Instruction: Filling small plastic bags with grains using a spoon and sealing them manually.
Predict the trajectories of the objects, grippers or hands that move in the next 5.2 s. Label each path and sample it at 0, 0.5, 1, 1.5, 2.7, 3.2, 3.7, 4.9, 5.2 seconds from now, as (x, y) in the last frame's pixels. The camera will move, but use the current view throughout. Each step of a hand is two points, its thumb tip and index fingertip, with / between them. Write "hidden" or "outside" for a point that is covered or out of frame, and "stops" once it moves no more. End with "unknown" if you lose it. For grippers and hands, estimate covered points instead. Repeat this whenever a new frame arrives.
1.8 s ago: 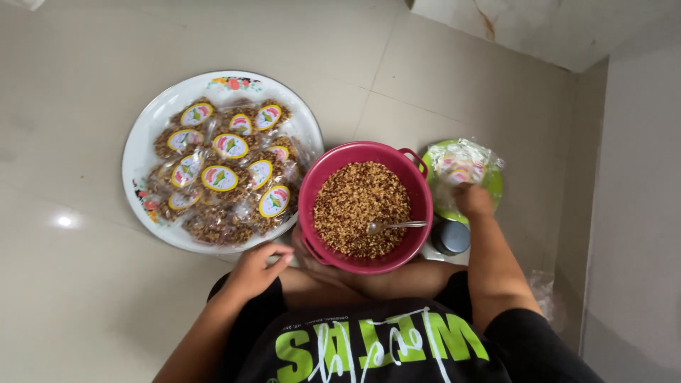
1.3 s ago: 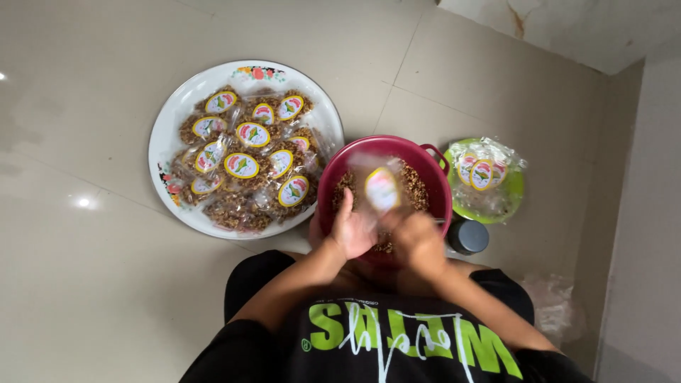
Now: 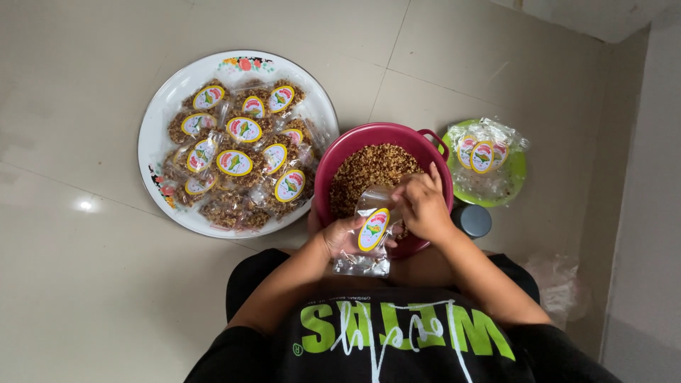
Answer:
clear zip bag with yellow oval label: (370, 231) (375, 223) (402, 194) (393, 190) (371, 236) (344, 205) (346, 209) (367, 225) (369, 224)
metal spoon: (422, 204) (422, 204) (422, 204) (422, 204) hidden (399, 206) hidden (411, 163) (412, 172)
left hand: (363, 219)/(391, 225) (358, 219)/(390, 220) (387, 228)/(383, 222) (368, 215)/(366, 208) (365, 207)/(390, 208) (320, 176)/(356, 180) (323, 177)/(360, 183) (353, 192)/(387, 201) (356, 193)/(390, 202)
right hand: (393, 196)/(399, 196) (395, 213)/(401, 207) (421, 179)/(430, 175) (421, 185)/(426, 182) (384, 214)/(382, 199) (410, 217)/(414, 210) (385, 226)/(385, 228) (426, 178)/(423, 170) (427, 187)/(426, 177)

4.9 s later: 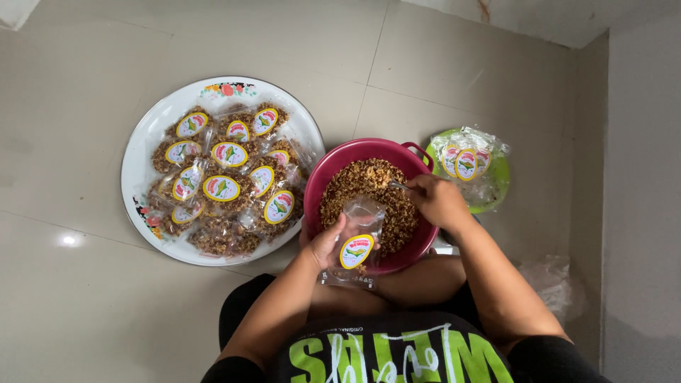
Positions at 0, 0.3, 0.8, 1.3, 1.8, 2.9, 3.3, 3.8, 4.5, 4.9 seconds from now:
metal spoon: (393, 183) (394, 193) (393, 198) (393, 193) (401, 180) (396, 184) (391, 188) (391, 191) (389, 189) (403, 198)
left hand: (340, 214)/(374, 219) (342, 214)/(377, 220) (342, 214)/(379, 219) (344, 213)/(376, 219) (348, 226)/(381, 224) (337, 214)/(372, 212) (335, 215)/(372, 213) (336, 217)/(374, 215) (339, 223)/(375, 219) (330, 219)/(374, 216)
right hand: (411, 194)/(407, 186) (412, 203)/(410, 194) (414, 208)/(411, 199) (416, 203)/(415, 198) (413, 192)/(411, 186) (411, 195)/(412, 187) (407, 202)/(409, 192) (406, 204)/(407, 194) (410, 197)/(411, 195) (427, 202)/(428, 205)

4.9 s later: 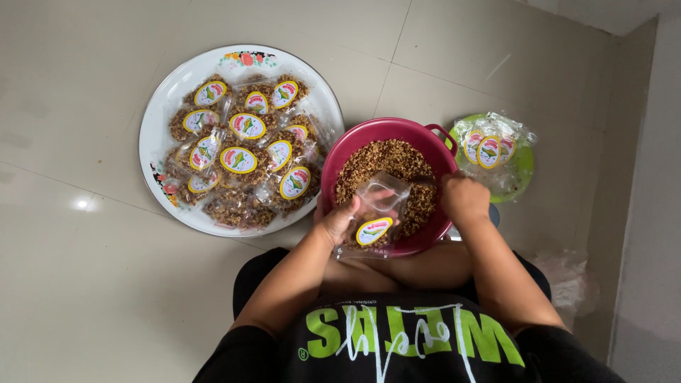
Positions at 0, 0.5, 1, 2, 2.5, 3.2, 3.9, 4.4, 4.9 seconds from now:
metal spoon: (424, 182) (417, 187) (410, 192) (417, 174) (416, 174) (418, 163) (412, 175) (408, 183) (421, 171)
left hand: (351, 199)/(394, 198) (345, 187)/(387, 186) (346, 188)/(389, 188) (355, 193)/(395, 195) (356, 195)/(395, 198) (357, 201)/(395, 201) (358, 197)/(391, 190) (351, 193)/(391, 193) (355, 195)/(394, 198)
right hand: (448, 188)/(448, 191) (399, 227)/(401, 228) (411, 198)/(408, 194) (432, 187)/(434, 178) (433, 189)/(435, 180) (436, 177)/(437, 171) (403, 212)/(406, 215) (414, 187)/(413, 181) (436, 182)/(437, 174)

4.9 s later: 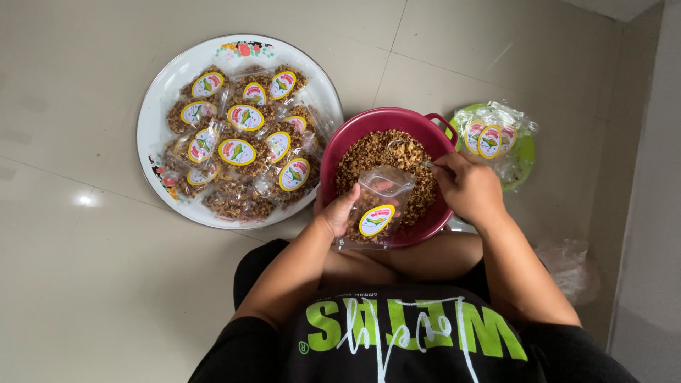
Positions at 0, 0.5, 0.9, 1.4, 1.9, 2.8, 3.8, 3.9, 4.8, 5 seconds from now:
metal spoon: (422, 162) (418, 169) (416, 166) (414, 165) (422, 169) (413, 176) (415, 166) (414, 165) (412, 159) (419, 153)
left hand: (355, 186)/(395, 189) (353, 188)/(395, 190) (357, 189)/(395, 192) (358, 192)/(395, 192) (364, 213)/(395, 193) (355, 181)/(392, 185) (360, 189)/(392, 185) (360, 190)/(392, 186) (360, 193)/(392, 190) (371, 201)/(386, 197)
right hand: (437, 172)/(438, 165) (432, 179)/(433, 170) (431, 178)/(434, 170) (431, 175)/(432, 170) (438, 179)/(436, 175) (414, 180)/(412, 174) (430, 177)/(428, 167) (430, 177)/(429, 167) (435, 173)/(434, 166) (436, 165)/(435, 160)

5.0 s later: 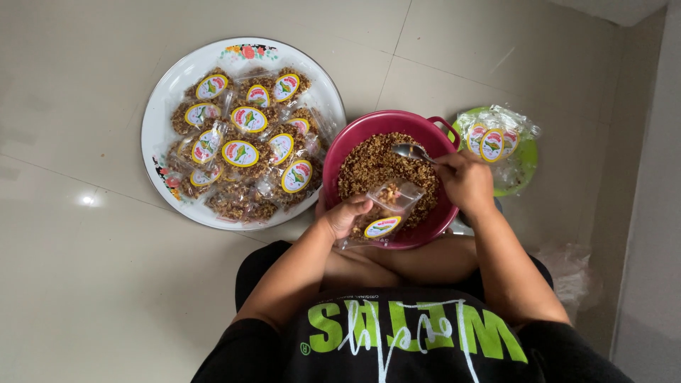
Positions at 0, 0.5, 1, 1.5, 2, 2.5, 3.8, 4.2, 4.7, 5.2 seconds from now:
clear zip bag with yellow oval label: (383, 217) (381, 215) (379, 212) (379, 213) (380, 212) (384, 213) (385, 232) stops
metal spoon: (421, 155) (418, 164) (414, 172) (418, 165) (427, 165) hidden (446, 200) stops
left hand: (373, 204)/(388, 199) (363, 200)/(395, 194) (358, 192)/(392, 188) (362, 194)/(392, 189) (370, 203)/(383, 194) (370, 201)/(389, 186) (386, 204)/(387, 198) (386, 207)/(384, 198) (384, 205)/(383, 200) (380, 202)/(381, 198)
right hand: (438, 168)/(438, 162) (413, 203)/(415, 207) (424, 178)/(421, 172) (432, 177)/(431, 168) (444, 180)/(444, 173) (436, 176)/(408, 186) (391, 206)/(391, 202) (388, 207)/(388, 201) (388, 204)/(386, 201) (391, 202)/(391, 199)

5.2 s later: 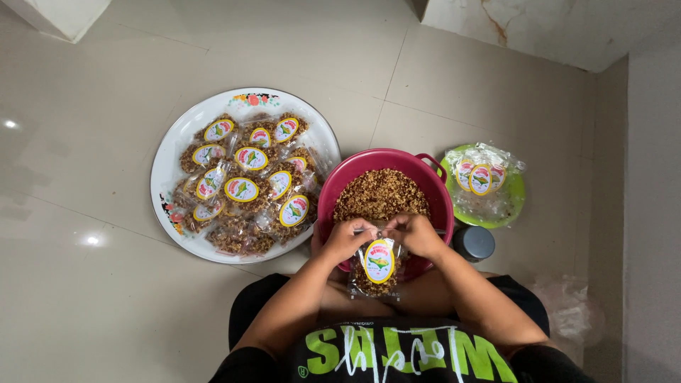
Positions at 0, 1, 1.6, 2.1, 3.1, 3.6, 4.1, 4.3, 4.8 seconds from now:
clear zip bag with yellow oval label: (379, 263) (378, 263) (377, 250) (374, 251) (384, 242) (387, 232) (377, 215) stops
left hand: (375, 234)/(376, 231) (371, 234)/(375, 230) (366, 221)/(366, 222) (374, 227)/(374, 222) (380, 233)/(380, 231) (391, 237)/(378, 244) (385, 225)/(376, 229) (381, 239)/(376, 225) (381, 235)/(376, 225)
right hand: (385, 234)/(385, 232) (385, 234)/(384, 232) (388, 224)/(393, 224) (378, 228)/(380, 227) (397, 208)/(393, 215) (404, 202)/(406, 207) (376, 236)/(380, 231) (378, 231)/(382, 229) (376, 237)/(378, 233)

